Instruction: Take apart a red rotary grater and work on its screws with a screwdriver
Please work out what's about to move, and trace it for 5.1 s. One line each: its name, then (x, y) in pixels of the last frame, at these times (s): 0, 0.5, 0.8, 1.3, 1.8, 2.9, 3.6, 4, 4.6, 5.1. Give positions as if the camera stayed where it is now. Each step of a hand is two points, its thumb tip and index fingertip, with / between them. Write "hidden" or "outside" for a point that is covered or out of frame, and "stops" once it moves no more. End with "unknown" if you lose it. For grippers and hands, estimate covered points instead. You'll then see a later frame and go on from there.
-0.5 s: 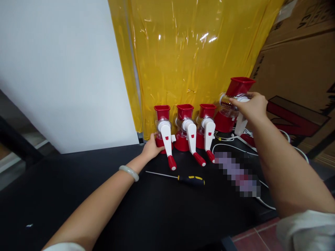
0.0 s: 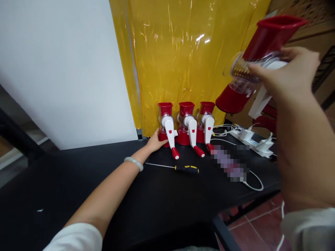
red grater base: (232, 99) (159, 162) (139, 164) (130, 157) (136, 154) stops
red food pusher: (272, 36) (161, 86) (132, 115) (127, 120) stops
clear grater housing: (248, 72) (158, 123) (133, 138) (126, 137) (130, 136) stops
white crank handle with red grip: (260, 103) (202, 166) (161, 159) (148, 155) (152, 141) stops
metal grater drum: (245, 70) (158, 114) (133, 133) (129, 134) (132, 134) stops
left hand: (168, 141)/(159, 128) (144, 128)/(144, 112) (137, 146)/(125, 123) (132, 145)/(122, 125) (134, 143)/(129, 130) (133, 146)/(133, 139) (136, 151)/(135, 145) stops
right hand: (246, 69)/(270, 56) (166, 114)/(175, 98) (134, 133)/(146, 117) (132, 138)/(137, 122) (199, 122)/(212, 116) (198, 118)/(206, 110) (189, 122)/(198, 115) (162, 125)/(170, 114) (169, 125)/(175, 115) (168, 123)/(175, 115)

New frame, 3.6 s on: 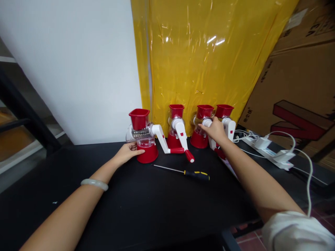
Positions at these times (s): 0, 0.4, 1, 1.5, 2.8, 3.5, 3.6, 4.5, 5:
red rotary grater: (177, 127) (177, 126) (183, 126) (184, 126) (186, 129) stops
red grater base: (148, 153) (147, 153) (147, 153) (147, 154) (138, 153) (140, 158) (140, 158) (162, 183) (151, 184)
red food pusher: (139, 119) (139, 118) (140, 118) (140, 119) (133, 116) (137, 120) (139, 120) (162, 132) (156, 133)
clear grater housing: (141, 135) (141, 134) (141, 134) (142, 135) (135, 131) (141, 136) (141, 136) (163, 154) (154, 154)
white crank handle with red grip: (163, 142) (163, 142) (163, 141) (163, 142) hidden (117, 156) (118, 157) (137, 181) (121, 174)
metal grater drum: (141, 132) (141, 132) (141, 132) (142, 133) hidden (141, 134) (142, 134) (163, 153) (155, 153)
black and yellow screwdriver: (189, 173) (189, 173) (189, 173) (189, 173) (189, 173) (190, 172) (193, 173) (216, 176) (216, 176)
right hand: (200, 125)/(210, 118) (173, 127)/(181, 116) (179, 126)/(186, 117) (179, 125)/(187, 116) (122, 173)/(128, 141) (205, 179)/(198, 173) (207, 179)/(205, 176) (199, 154)/(197, 144) (153, 138)/(149, 119)

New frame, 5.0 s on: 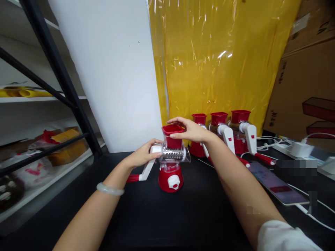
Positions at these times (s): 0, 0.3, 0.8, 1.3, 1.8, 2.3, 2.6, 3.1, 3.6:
red grater base: (171, 181) (165, 180) (166, 180) (167, 178) (166, 178) (165, 181) (166, 183) (166, 186) (168, 186)
red food pusher: (173, 135) (172, 112) (168, 139) (168, 141) (168, 141) hidden hidden hidden hidden
clear grater housing: (173, 155) (161, 150) (158, 150) (160, 149) (160, 149) (164, 149) stops
white crank handle with red grip: (147, 169) (139, 169) (138, 168) (140, 168) (140, 167) (141, 169) (139, 163) (139, 162) (141, 161)
metal grater drum: (173, 154) (161, 153) (158, 154) (160, 153) (160, 153) (164, 153) stops
left hand: (164, 155)/(164, 146) (150, 154)/(152, 146) (144, 151)/(149, 145) (146, 152)/(151, 147) (147, 152)/(150, 146) (151, 151)/(154, 146) (150, 151)/(149, 156) (149, 151)/(147, 158) (151, 150)/(150, 157)
right hand: (170, 139)/(167, 125) (173, 105)/(175, 111) (168, 140)/(170, 140) (169, 145)/(170, 144) (168, 146)/(169, 143) (178, 121)/(180, 132) (172, 161)/(173, 157) (169, 165)/(167, 158) (169, 165)/(167, 159)

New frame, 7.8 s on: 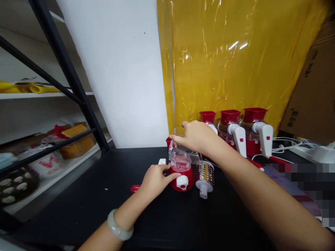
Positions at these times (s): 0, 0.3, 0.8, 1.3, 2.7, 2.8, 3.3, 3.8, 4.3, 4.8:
red grater base: (182, 181) (182, 180) (181, 180) (181, 178) (135, 146) (135, 147) (136, 147) (136, 148) (139, 149) (139, 149)
clear grater housing: (182, 151) (182, 151) (180, 149) (181, 136) (187, 143) stops
left hand: (179, 174)/(174, 174) (179, 174)/(172, 178) (179, 175)/(176, 164) (181, 175)/(180, 157) (139, 143)/(129, 144) (139, 143)/(129, 144) unknown
right hand: (169, 136)/(182, 135) (172, 137)/(181, 135) (179, 141)/(166, 129) (180, 127)/(169, 109) (185, 139)/(181, 129) (185, 138)/(181, 129) (183, 136)/(179, 129) (183, 137)/(180, 130) (189, 140)/(184, 130) (203, 198)/(195, 165)

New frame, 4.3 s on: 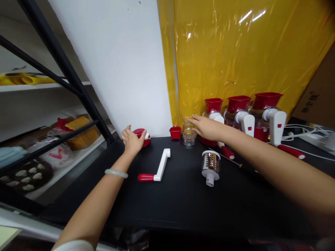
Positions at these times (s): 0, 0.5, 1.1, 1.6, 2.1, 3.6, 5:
clear grater housing: (189, 132) (189, 132) (173, 123) (159, 134) (159, 134) (158, 134) (159, 139)
metal grater drum: (211, 166) (209, 167) (199, 151) (188, 136) (191, 133) stops
left hand: (146, 132)/(132, 128) (189, 130)/(186, 113) (168, 110)/(168, 109) (157, 126)/(157, 127) (159, 127)/(159, 128) (157, 127)/(158, 124) (161, 135)/(151, 120)
right hand: (193, 129)/(188, 120) (207, 185)/(199, 153) (200, 168)/(191, 148) (190, 141)/(184, 134) (177, 134)/(173, 131) (187, 139)/(188, 128) (245, 171)/(245, 167)

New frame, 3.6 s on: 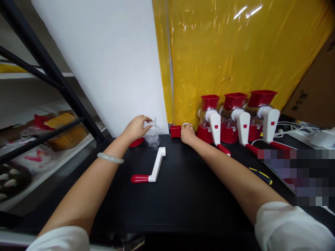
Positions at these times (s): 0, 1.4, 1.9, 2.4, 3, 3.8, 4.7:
white crank handle with red grip: (156, 167) (156, 167) (159, 161) (158, 144) (159, 149) (157, 148) (156, 145)
black and yellow screwdriver: (256, 174) (235, 160) (239, 169) (217, 132) (212, 149) stops
left hand: (151, 125)/(152, 122) (156, 134)/(144, 118) (164, 161)/(157, 157) (165, 141)/(159, 136) (167, 149)/(163, 145) (167, 145)/(159, 141) (161, 145)/(155, 137)
right hand: (182, 137)/(184, 126) (239, 168)/(240, 164) (250, 180)/(244, 170) (229, 131)/(229, 135) (223, 146)/(225, 150) (223, 147)/(223, 151) (234, 136)/(221, 140)

